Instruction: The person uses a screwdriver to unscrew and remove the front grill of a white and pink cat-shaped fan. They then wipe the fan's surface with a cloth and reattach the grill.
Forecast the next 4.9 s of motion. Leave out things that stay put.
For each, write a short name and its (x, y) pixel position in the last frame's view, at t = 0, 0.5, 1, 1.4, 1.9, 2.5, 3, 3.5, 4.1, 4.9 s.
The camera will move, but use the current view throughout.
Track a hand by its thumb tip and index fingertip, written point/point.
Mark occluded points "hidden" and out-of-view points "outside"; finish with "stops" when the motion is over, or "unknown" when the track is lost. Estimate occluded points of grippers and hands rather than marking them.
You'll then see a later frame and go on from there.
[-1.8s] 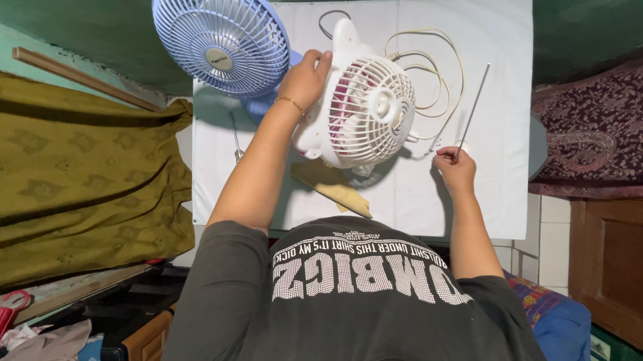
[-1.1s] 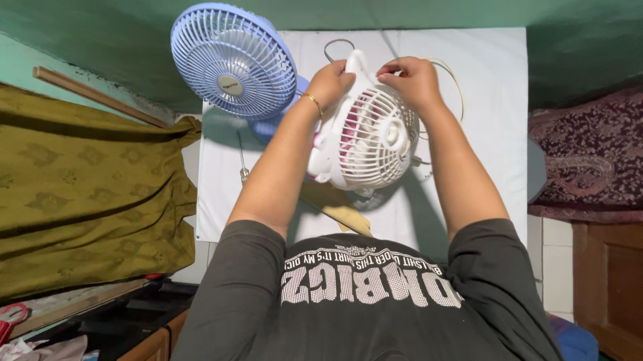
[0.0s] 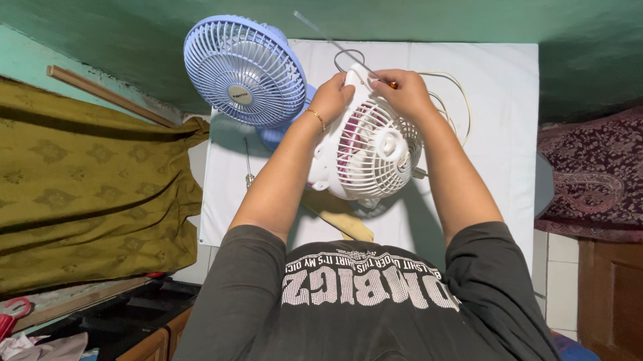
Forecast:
white and pink cat-shaped fan: (369, 146) (366, 146) (368, 147) (368, 148) (369, 148) (346, 171) stops
long orange-handled screwdriver: (354, 57) (420, 109) (421, 108) (421, 110) (462, 104) (415, 104) (366, 115) (330, 72) (324, 74) (388, 130)
left hand: (351, 89)/(351, 79) (349, 89)/(348, 74) (350, 90)/(348, 74) (348, 91)/(346, 76) (354, 104)/(349, 74) (324, 131)/(320, 101) (329, 133)/(323, 102) (327, 125)/(326, 101) stops
right hand: (373, 85)/(372, 77) (463, 128)/(445, 116) (462, 127)/(442, 115) (464, 126)/(445, 117) (469, 128)/(474, 116) (420, 135)/(420, 129) (390, 123)/(389, 122) (338, 115)/(338, 109) (336, 113)/(339, 111) (430, 144)/(414, 137)

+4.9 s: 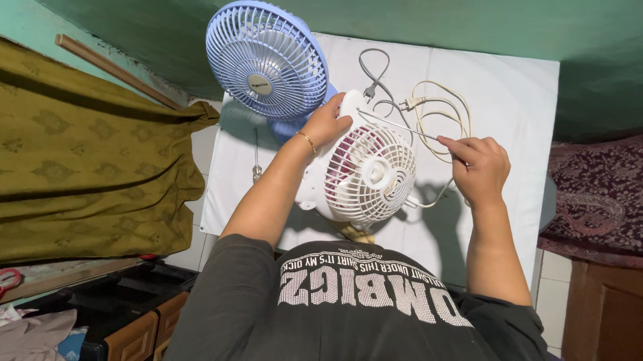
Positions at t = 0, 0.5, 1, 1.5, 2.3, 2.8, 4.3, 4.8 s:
long orange-handled screwdriver: (415, 131) (416, 133) (430, 127) (442, 141) (448, 136) (452, 133) (448, 139) (446, 152)
left hand: (349, 120)/(349, 96) (349, 122)/(349, 97) (353, 123)/(351, 97) (362, 120)/(358, 106) (365, 120)/(359, 105) (369, 120)/(365, 108) (366, 123)/(364, 113) (369, 126)/(364, 113)
right hand: (456, 150)/(441, 141) (457, 150)/(441, 141) (467, 145)/(447, 132) (463, 160)/(463, 140) (490, 158)/(479, 136) (494, 152)/(488, 136) (483, 152)/(478, 143) (477, 169)/(474, 170)

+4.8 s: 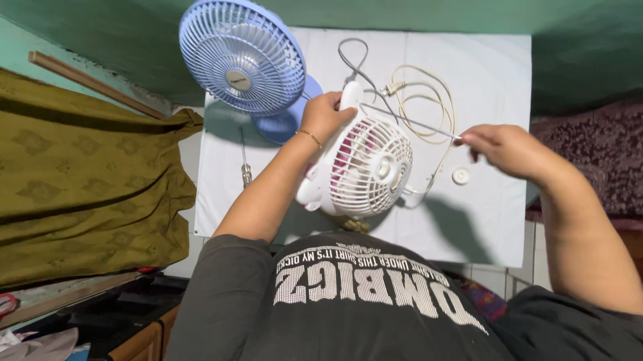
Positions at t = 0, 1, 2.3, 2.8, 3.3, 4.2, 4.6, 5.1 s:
long orange-handled screwdriver: (432, 129) (488, 143) (291, 139) (304, 114) (293, 128) (385, 148) stops
left hand: (353, 111)/(347, 100) (318, 138)/(320, 123) (317, 143)/(319, 131) (316, 143)/(318, 130) (315, 142)/(318, 129) (316, 142)/(319, 124) stops
right hand: (464, 143)/(462, 145) (447, 166)/(448, 165) (324, 131)/(321, 120) (323, 129)/(328, 110) (321, 133)/(324, 115) (433, 159)/(411, 150) stops

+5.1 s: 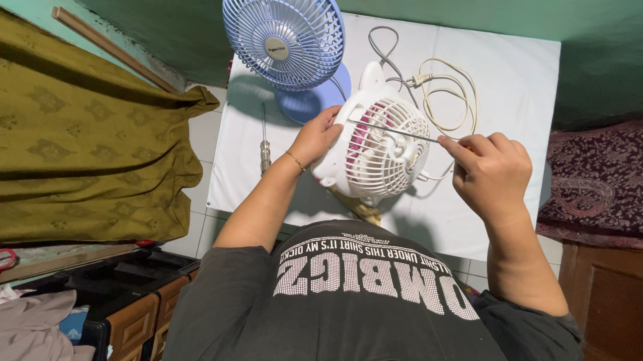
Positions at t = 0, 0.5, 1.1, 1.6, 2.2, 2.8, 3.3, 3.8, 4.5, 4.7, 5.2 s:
right hand: (464, 151)/(441, 139) (462, 141)/(444, 134) (467, 142)/(447, 135) (464, 144)/(445, 135) (467, 145)/(448, 135) (466, 145)/(445, 136) (460, 158)/(449, 144) (462, 156)/(450, 143) (455, 149)/(462, 137) (452, 159)/(461, 135) (455, 153)/(461, 132)

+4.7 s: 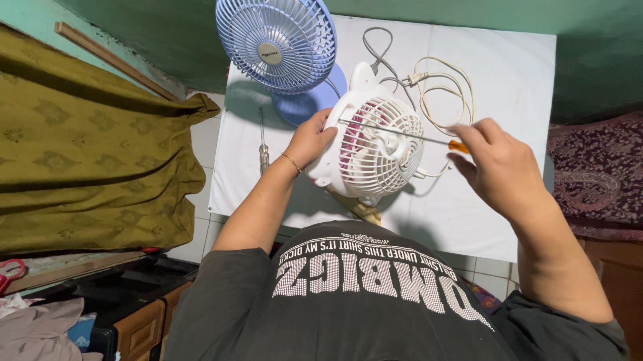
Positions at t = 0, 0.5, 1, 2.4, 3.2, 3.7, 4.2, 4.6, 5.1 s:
long orange-handled screwdriver: (414, 136) (416, 134) (416, 132) (406, 139) (402, 142) (468, 147) (464, 148) (497, 156) (428, 83)
left hand: (336, 130)/(339, 112) (336, 131)/(338, 113) (336, 131)/(340, 112) (333, 129)/(338, 109) (331, 128)/(336, 111) (344, 96)/(329, 104) (331, 110)/(330, 107) (329, 117)/(329, 109) (333, 125)/(330, 114)
right hand: (446, 156)/(453, 131) (448, 149)/(452, 128) (444, 147)/(449, 135) (434, 153)/(437, 135) (434, 153)/(435, 151) (458, 177)/(462, 174) (455, 169)/(457, 172) (471, 165)/(471, 163) (424, 119)/(424, 117)

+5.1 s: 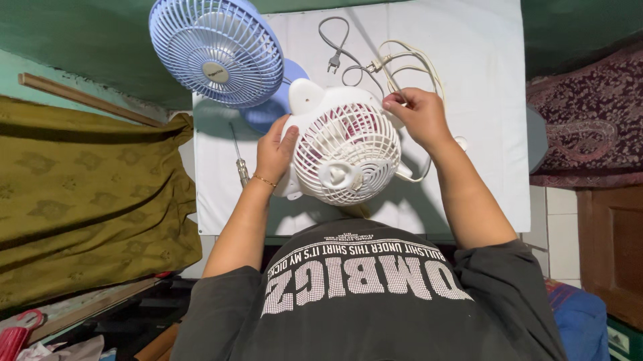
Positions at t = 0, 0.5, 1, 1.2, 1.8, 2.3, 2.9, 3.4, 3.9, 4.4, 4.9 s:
long orange-handled screwdriver: (384, 67) (366, 69) (377, 56) (383, 53) (424, 129) (430, 129) (425, 127) (426, 128) (426, 129) (439, 112) (434, 118)
right hand: (387, 105)/(387, 102) (374, 103)/(375, 99) (369, 103)/(371, 97) (403, 97)/(395, 87) (472, 152)/(451, 137) (466, 153)/(448, 129) (474, 153)/(448, 129) (477, 157)/(450, 132) (477, 157)/(447, 133) (478, 121)/(472, 115) (473, 135)/(463, 122)

